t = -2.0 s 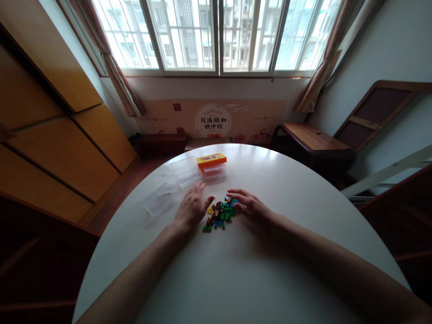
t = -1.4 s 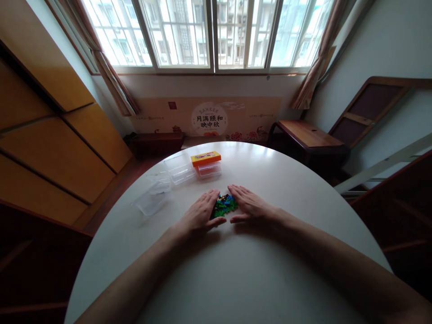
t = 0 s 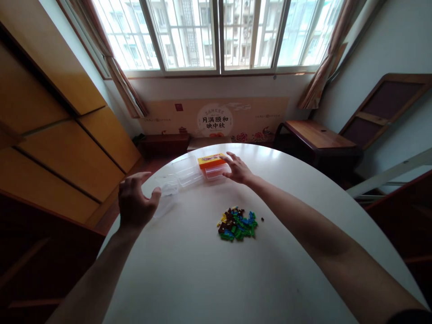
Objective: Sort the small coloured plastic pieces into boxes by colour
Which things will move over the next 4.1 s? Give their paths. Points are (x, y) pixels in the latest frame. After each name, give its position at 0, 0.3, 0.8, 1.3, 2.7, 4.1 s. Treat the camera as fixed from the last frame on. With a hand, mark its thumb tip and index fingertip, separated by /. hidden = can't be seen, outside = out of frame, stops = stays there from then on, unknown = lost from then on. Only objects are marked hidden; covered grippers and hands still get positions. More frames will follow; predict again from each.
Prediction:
orange hinged plastic box: (212, 161) (212, 161) (212, 161) (212, 161) (212, 161) (220, 134)
clear hinged plastic box: (215, 173) (216, 174) (243, 178) (255, 175) stops
clear hinged plastic box: (159, 204) (157, 201) (199, 187) (232, 177) stops
left hand: (157, 187)/(152, 175) (159, 202)/(159, 187) (194, 181)/(197, 179) (232, 167)/(232, 164) (229, 178)/(234, 171) (222, 150)/(208, 130)
right hand: (224, 173)/(220, 157) (224, 168)/(222, 168) (250, 168)/(246, 168) (263, 162)/(258, 163) (254, 179)/(244, 171) (244, 191)/(244, 177)

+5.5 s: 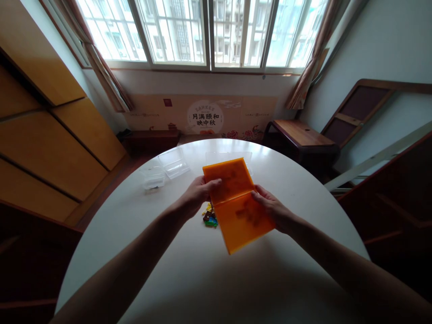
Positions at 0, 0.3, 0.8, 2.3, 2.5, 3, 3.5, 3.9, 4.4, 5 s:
orange hinged plastic box: (236, 202) (270, 164) (268, 168) (264, 163) stops
clear hinged plastic box: (173, 165) (173, 165) (173, 164) (193, 167) stops
small clear box with label: (153, 180) (153, 180) hidden (165, 171) (170, 171) stops
pile of small coloured plastic pieces: (211, 216) (211, 216) (211, 216) (211, 216) (211, 216) (211, 216) (211, 216) (211, 216) (222, 211) (221, 207)
left hand: (225, 181)/(227, 180) (209, 171)/(211, 175) (177, 179)/(176, 174) (163, 177)/(161, 168) (167, 175)/(167, 166) (170, 174)/(172, 170) (192, 185)/(191, 177) (191, 214)/(188, 198) (225, 227)/(220, 194) (201, 212)/(203, 211)
right hand: (250, 192)/(243, 188) (278, 167)/(276, 167) (278, 161)/(277, 165) (261, 174)/(261, 170) (261, 175)/(260, 172) (262, 175)/(261, 173) (263, 176)/(259, 174) (258, 204)/(254, 196) (222, 234)/(224, 197) (232, 211)/(228, 204)

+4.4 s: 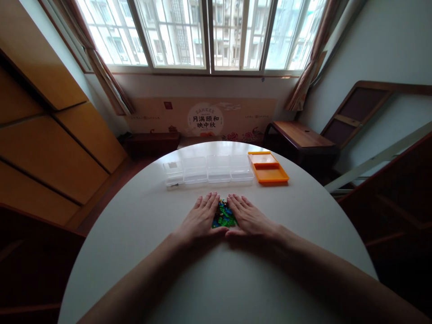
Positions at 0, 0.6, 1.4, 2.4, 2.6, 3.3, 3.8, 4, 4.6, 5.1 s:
small green plastic piece: hidden hidden (221, 212) (268, 169) (269, 171) (267, 174) stops
left hand: (227, 230)/(221, 197) (203, 215)/(205, 215) (218, 215)/(219, 215) (211, 210)/(211, 212) (208, 210)/(211, 212) (215, 224)/(218, 223) (219, 219)/(220, 222) (220, 217)/(220, 219) (221, 213)/(222, 214) (220, 213)/(221, 215)
right hand: (224, 237)/(226, 200) (234, 214)/(230, 207) (225, 223)/(223, 216) (271, 170)/(271, 171) (273, 170)/(274, 172) (247, 194)/(245, 192) (235, 209)/(231, 209) (233, 211)/(229, 210) (231, 214)/(226, 211) (229, 216)/(226, 213)

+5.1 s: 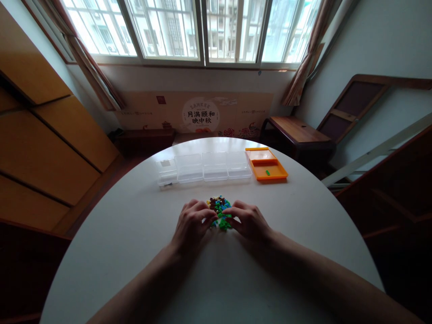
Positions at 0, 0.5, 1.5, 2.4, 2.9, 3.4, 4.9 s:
small green plastic piece: (220, 215) (219, 215) (231, 207) (265, 174) stops
small green plastic piece: hidden hidden hidden hidden hidden (219, 209) (270, 173)
left hand: (217, 216)/(217, 218) (216, 213)/(216, 215) (217, 217)/(218, 214) (216, 223)/(222, 221) (216, 222)/(220, 221) (218, 214)/(218, 214) (217, 226)/(219, 216)
right hand: (227, 219)/(222, 215) (226, 220)/(222, 220) (233, 207)/(231, 206) (273, 168)/(273, 169) (251, 187)/(249, 185) (224, 216)/(220, 208) (275, 170)/(275, 167)

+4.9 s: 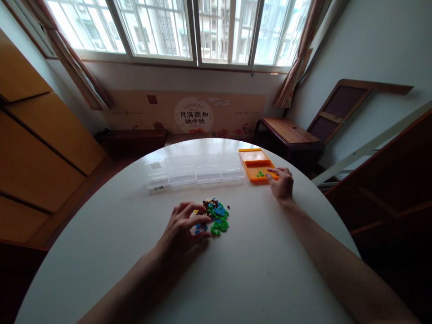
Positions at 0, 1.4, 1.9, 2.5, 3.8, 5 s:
small green plastic piece: hidden (214, 221) (215, 219) (214, 219) (267, 173) (267, 173)
left hand: (209, 231)/(211, 221) (211, 222)/(213, 223) stops
right hand: (268, 171)/(268, 169) (217, 224)/(217, 225) (218, 221)/(218, 221) (218, 221)/(217, 220) (271, 170)/(271, 169) (218, 221)/(215, 220)

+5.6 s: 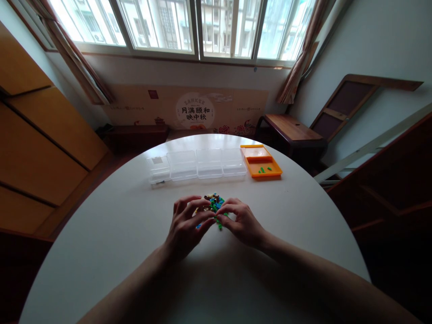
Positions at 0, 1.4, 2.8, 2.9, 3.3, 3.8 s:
small green plastic piece: (216, 216) (215, 221) (272, 169) hidden hidden hidden
right hand: (218, 217)/(215, 219) (216, 222)/(216, 222) (273, 168)/(271, 167) (270, 170)/(268, 169) (255, 177)/(252, 177) (229, 202)/(226, 201)

